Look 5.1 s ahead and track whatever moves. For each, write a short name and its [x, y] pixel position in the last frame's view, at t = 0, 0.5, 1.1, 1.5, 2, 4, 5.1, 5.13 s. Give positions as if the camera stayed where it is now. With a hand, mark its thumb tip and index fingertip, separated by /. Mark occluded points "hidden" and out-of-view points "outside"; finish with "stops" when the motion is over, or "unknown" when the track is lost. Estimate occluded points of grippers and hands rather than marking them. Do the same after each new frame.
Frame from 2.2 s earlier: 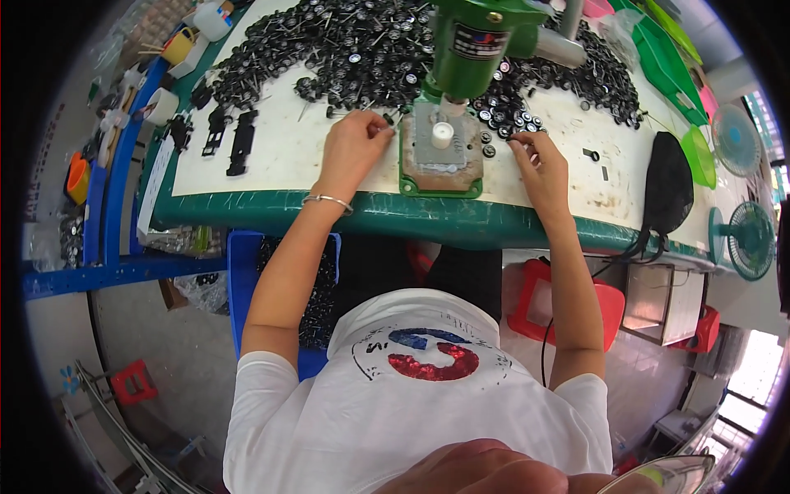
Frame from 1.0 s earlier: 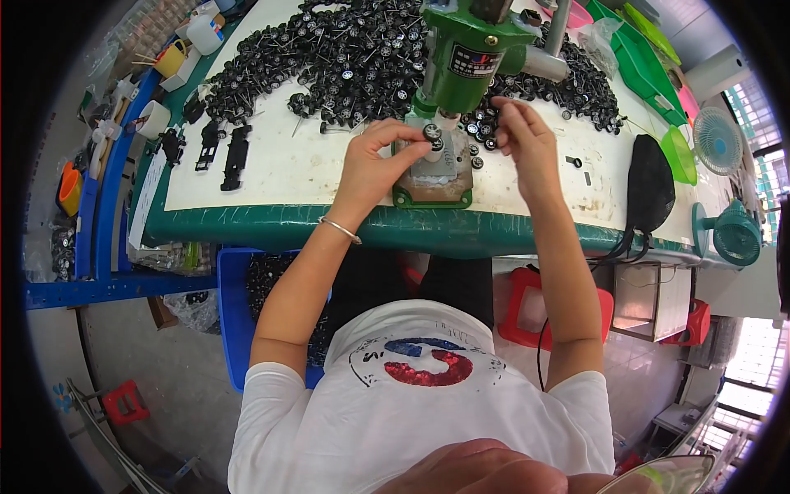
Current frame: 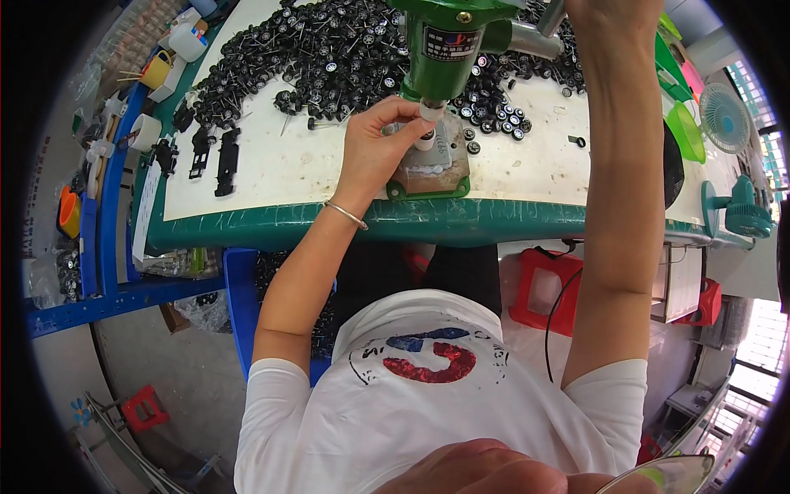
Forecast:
metal press lever: [552, 17] [579, 31] [544, 1] [544, 11] [544, 11] [564, 21] outside outside
axle with black wheel: [428, 120] [427, 125] [331, 139] hidden hidden hidden hidden hidden
black toy wheel: [473, 147] [473, 147] [473, 147] [473, 147] [473, 135] [427, 134] [310, 170] [314, 166]
axle with black wheel: hidden hidden [354, 127] [354, 131] [353, 120] [428, 121] [319, 154] [318, 157]
left hand: [430, 125]/[430, 116] [427, 130]/[423, 121] [342, 122]/[339, 110] [365, 132]/[361, 130] [360, 129]/[358, 120] [431, 123]/[431, 117] [314, 119]/[318, 112] [318, 118]/[321, 112]

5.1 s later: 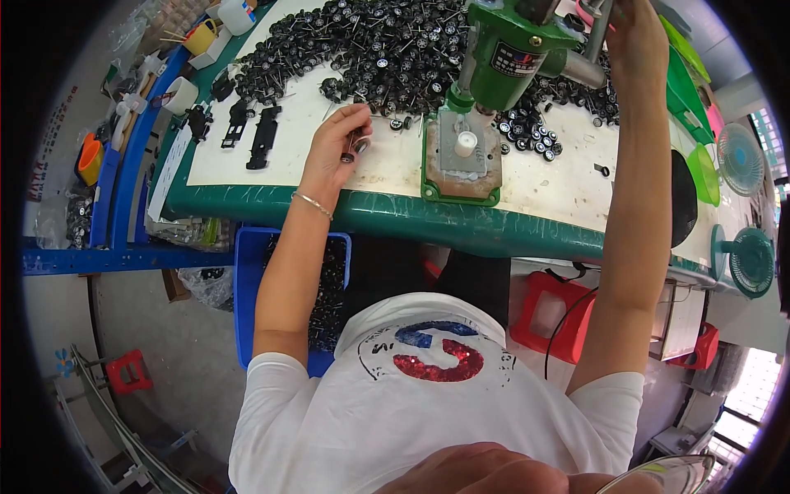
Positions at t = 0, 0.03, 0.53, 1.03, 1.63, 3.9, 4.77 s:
metal press lever: [599, 31] [601, 32] [587, 41] [587, 41] [587, 41] [587, 58] [602, 30]
black toy wheel: [505, 148] [505, 148] [505, 148] [505, 148] [465, 137] [458, 142] [375, 146]
axle with black wheel: [395, 123] [395, 123] [395, 123] [397, 137] [456, 123] [483, 128] [372, 125]
left hand: [359, 109]/[364, 104] [363, 109]/[367, 104] [371, 128]/[368, 132] [368, 137]/[366, 135] [438, 137]/[434, 127] [471, 133]/[465, 127] [381, 99]/[388, 94]
right hand: outside outside [576, 142]/[567, 149] [513, 158]/[514, 148] [469, 150]/[470, 132] [727, 77]/[711, 75] unknown

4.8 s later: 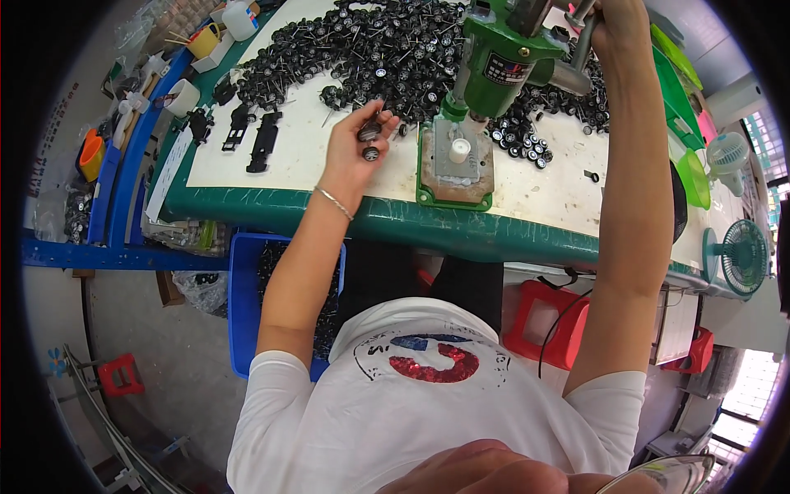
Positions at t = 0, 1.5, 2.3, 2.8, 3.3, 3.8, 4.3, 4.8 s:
metal press lever: [585, 40] [580, 46] [580, 46] [580, 46] [580, 47] [598, 61] [602, 63] [582, 34]
black toy wheel: hidden [461, 146] [457, 146] [460, 149] [460, 149] [460, 149] [460, 149] [300, 202]
axle with black wheel: hidden [441, 126] [441, 126] [466, 135] [465, 134] [462, 136] [463, 137] [315, 167]
left hand: [377, 107]/[384, 103] [438, 140]/[434, 131] [441, 138]/[439, 133] [466, 143]/[464, 137] [466, 138]/[466, 130] [463, 139]/[461, 132] [465, 141]/[466, 119] [321, 171]/[328, 159]
right hand: outside [462, 160]/[460, 142] [458, 138]/[457, 141] [555, 85]/[541, 81] outside unknown

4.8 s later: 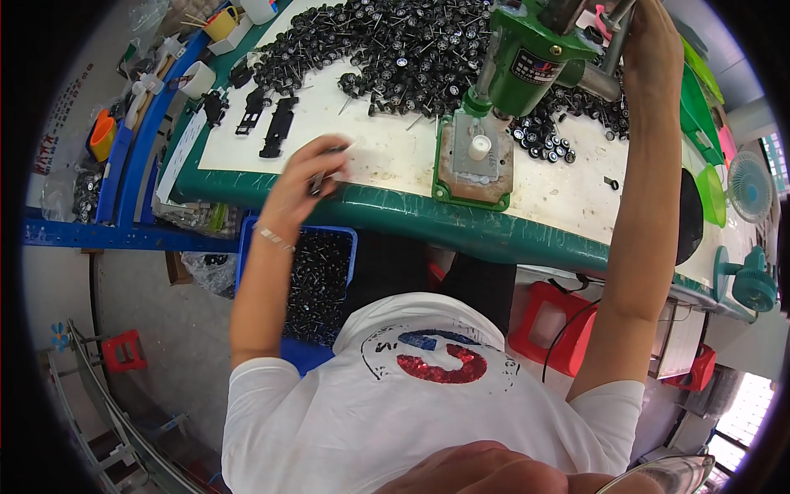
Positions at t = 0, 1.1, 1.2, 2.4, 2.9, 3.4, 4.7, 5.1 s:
metal press lever: [617, 40] [615, 51] [615, 51] [615, 51] [617, 59] [630, 74] [621, 46] [622, 61]
black toy wheel: hidden [540, 154] [538, 153] [485, 144] [485, 144] [485, 144] hidden hidden
axle with black wheel: hidden [369, 105] [365, 106] [489, 125] [489, 130] [486, 132] [464, 112] [410, 115]
left hand: [338, 158]/[346, 145] [371, 113]/[366, 109] [370, 114]/[366, 109] [492, 132]/[487, 101] [492, 135]/[488, 103] [489, 137]/[487, 107] [479, 127]/[479, 112] [419, 123]/[414, 116]
right hand: outside [545, 163]/[549, 149] [538, 161]/[542, 144] [621, 81]/[605, 71] unknown

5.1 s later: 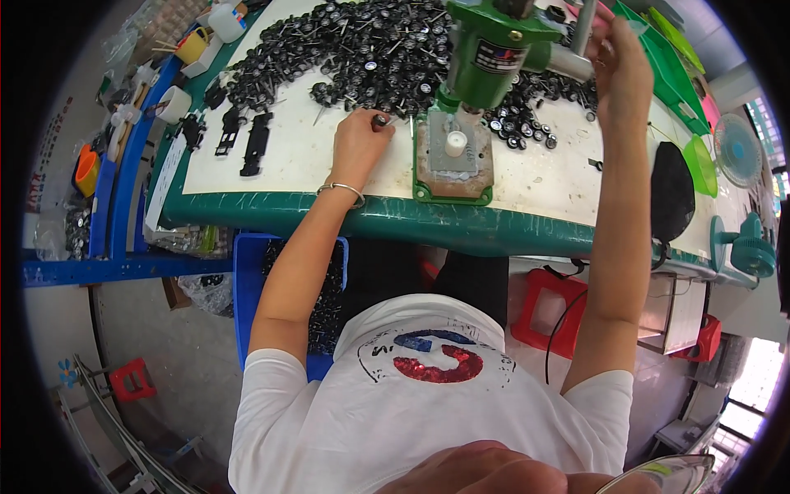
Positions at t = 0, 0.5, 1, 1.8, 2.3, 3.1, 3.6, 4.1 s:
metal press lever: [584, 26] [584, 26] [584, 26] [564, 26] [580, 37] [598, 54] [575, 39] [565, 34]
axle with black wheel: [380, 120] [363, 121] [396, 131] [418, 125] [425, 126] [425, 132] [352, 131] [368, 174]
black toy wheel: hidden [518, 144] [456, 135] [451, 142] [451, 142] [451, 142] [362, 168] hidden
axle with black wheel: hidden [395, 109] [430, 122] [451, 125] [457, 127] [457, 128] hidden hidden
left hand: [389, 126]/[384, 120] [396, 124]/[392, 118] [430, 133]/[428, 126] [455, 129]/[454, 121] [460, 131]/[459, 124] [461, 135]/[460, 121] [391, 129]/[393, 121] [396, 175]/[396, 165]
right hand: [613, 20]/[591, 17] [518, 152]/[522, 144] [457, 127]/[460, 126] outside unknown

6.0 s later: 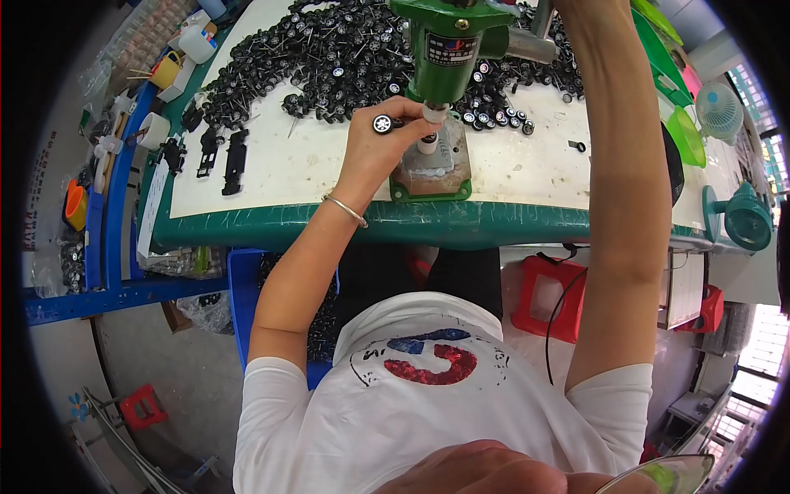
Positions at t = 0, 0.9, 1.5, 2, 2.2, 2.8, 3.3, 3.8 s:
metal press lever: [543, 17] [578, 30] outside outside stops
black toy wheel: [428, 138] [428, 138] [428, 132] [242, 234] hidden hidden hidden hidden
axle with black wheel: [432, 122] [434, 123] [420, 103] [239, 208] hidden hidden hidden hidden
black toy wheel: hidden hidden hidden hidden [530, 128] [510, 129] [494, 131] [510, 141]
axle with black wheel: hidden hidden hidden hidden hidden [363, 111] [376, 140] [345, 133]
left hand: [434, 124]/[433, 118] [438, 130]/[434, 112] [429, 114]/[430, 98] [254, 208]/[255, 197] [227, 274]/[219, 254] [367, 123]/[366, 104] [362, 148]/[369, 138] [341, 144]/[337, 130]

